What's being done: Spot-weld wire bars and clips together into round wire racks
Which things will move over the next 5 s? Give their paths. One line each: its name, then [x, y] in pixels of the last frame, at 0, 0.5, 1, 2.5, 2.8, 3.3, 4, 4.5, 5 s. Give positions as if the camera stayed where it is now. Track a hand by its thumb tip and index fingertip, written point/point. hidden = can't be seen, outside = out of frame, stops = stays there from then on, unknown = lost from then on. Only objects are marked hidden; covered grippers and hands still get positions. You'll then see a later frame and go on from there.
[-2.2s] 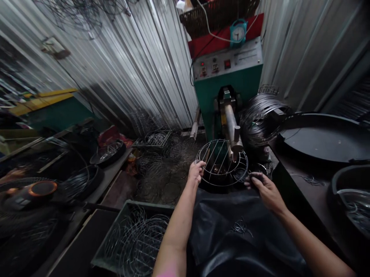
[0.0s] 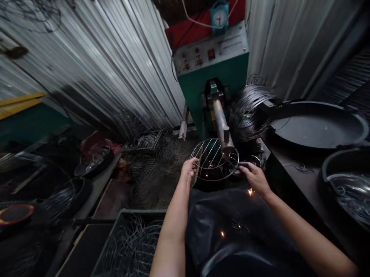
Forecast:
small wire clip: hidden [260, 195] [261, 194] [231, 167] [229, 164] hidden hidden hidden hidden
small wire clip: hidden hidden hidden hidden hidden hidden [258, 188] [243, 175] [232, 170]
right hand: [240, 167]/[238, 166] [262, 198]/[255, 194] [263, 199]/[263, 198] [231, 168]/[230, 169] [230, 164]/[229, 165] [248, 174]/[244, 171] [258, 192]/[257, 190] [242, 180]/[244, 180] [234, 171]/[232, 170]

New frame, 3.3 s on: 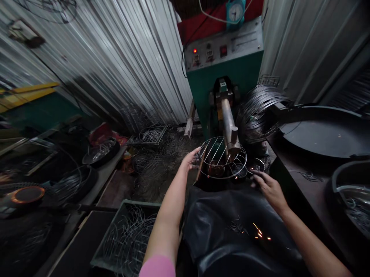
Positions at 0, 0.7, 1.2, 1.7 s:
round wire rack: [223, 158] [216, 162] [217, 161] [220, 161]
small wire clip: hidden [261, 192] [246, 177] [236, 171]
left hand: [202, 149]/[201, 154] [198, 161]/[193, 164] [199, 161]/[195, 163] [203, 159]/[197, 162]
right hand: [252, 177]/[248, 174] [260, 196]/[259, 194] [246, 183]/[247, 183] [237, 173]/[235, 172]

